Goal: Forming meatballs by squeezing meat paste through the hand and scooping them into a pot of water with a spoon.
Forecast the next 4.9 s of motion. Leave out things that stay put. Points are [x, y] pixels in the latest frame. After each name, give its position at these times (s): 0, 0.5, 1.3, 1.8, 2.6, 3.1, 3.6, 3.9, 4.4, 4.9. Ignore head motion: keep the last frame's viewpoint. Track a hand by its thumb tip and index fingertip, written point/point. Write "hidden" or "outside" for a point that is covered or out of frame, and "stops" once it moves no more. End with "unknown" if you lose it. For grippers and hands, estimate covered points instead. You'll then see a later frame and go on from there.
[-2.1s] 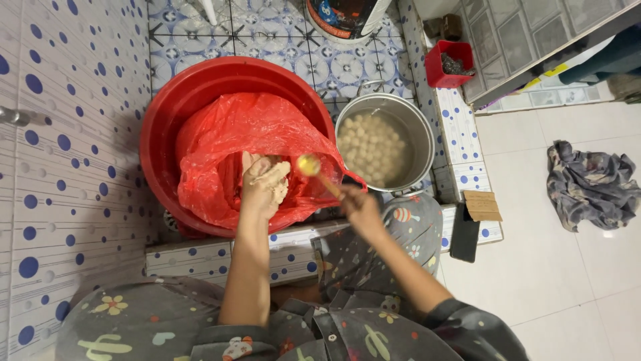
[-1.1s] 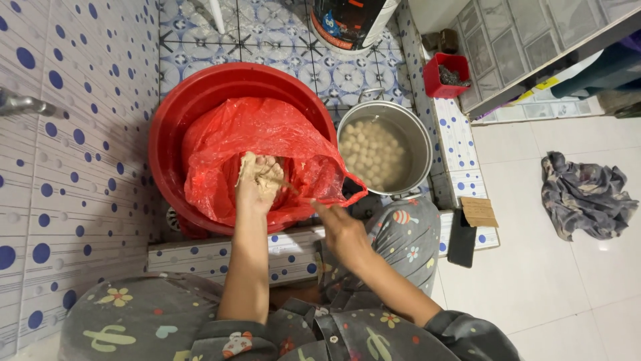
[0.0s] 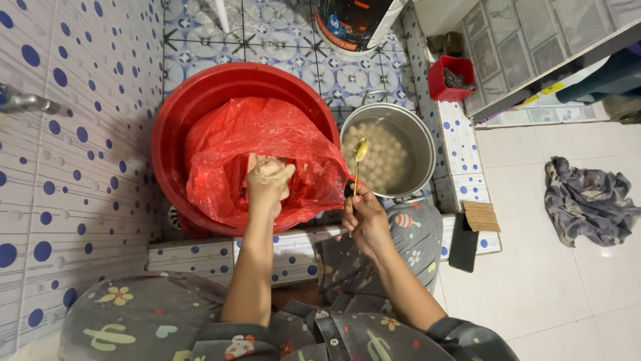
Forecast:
gold spoon: [358, 168] [354, 173] [351, 172] [353, 170] [307, 167] [312, 190] [377, 166] [361, 154] [312, 197] [308, 191]
lump of beige meat paste: [273, 173] [281, 173] [283, 173] [284, 180] [285, 183] [279, 184] [287, 183] [287, 181] [279, 178] [277, 177]
round beige meatball: hidden hidden hidden [278, 167] [281, 173] [295, 182] hidden hidden hidden hidden
left hand: [290, 162]/[275, 170] [294, 163]/[290, 160] [298, 164]/[296, 167] [302, 172]/[293, 169] [306, 177]/[285, 166] [292, 187]/[291, 181] [294, 183]/[289, 184] [296, 176]/[288, 178] [290, 178]/[282, 166] [286, 173]/[282, 164]
right hand: [354, 195]/[353, 183] [356, 198]/[354, 187] [353, 200]/[352, 189] [355, 199]/[354, 187] [341, 191]/[330, 181] [338, 203]/[331, 202] [389, 180]/[385, 174] [378, 179]/[372, 173] [337, 214]/[328, 206] [331, 211]/[323, 204]

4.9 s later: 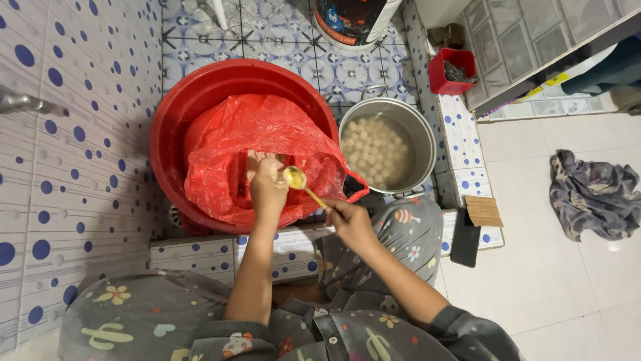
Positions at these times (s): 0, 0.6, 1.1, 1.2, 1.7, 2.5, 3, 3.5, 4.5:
gold spoon: [307, 191] [312, 190] [306, 197] [322, 178] [314, 187] [371, 155] [387, 151] [398, 148] [356, 158]
lump of beige meat paste: [276, 176] [276, 176] [282, 184] [285, 184] [285, 188] [274, 176] [282, 180] [280, 187] [269, 181]
left hand: [285, 173]/[281, 164] [289, 167]/[280, 162] [291, 164]/[289, 165] [294, 162]/[292, 165] [276, 154]/[297, 176] [280, 173]/[276, 172] [293, 182]/[286, 184] [294, 194]/[287, 194] [282, 199]/[278, 180]
right hand: [331, 211]/[322, 204] [333, 212]/[325, 204] [326, 219]/[317, 208] [338, 204]/[329, 191] [338, 210]/[327, 199] [384, 180]/[381, 170] [396, 171]/[395, 163] [403, 170]/[404, 161] [376, 181]/[371, 169]

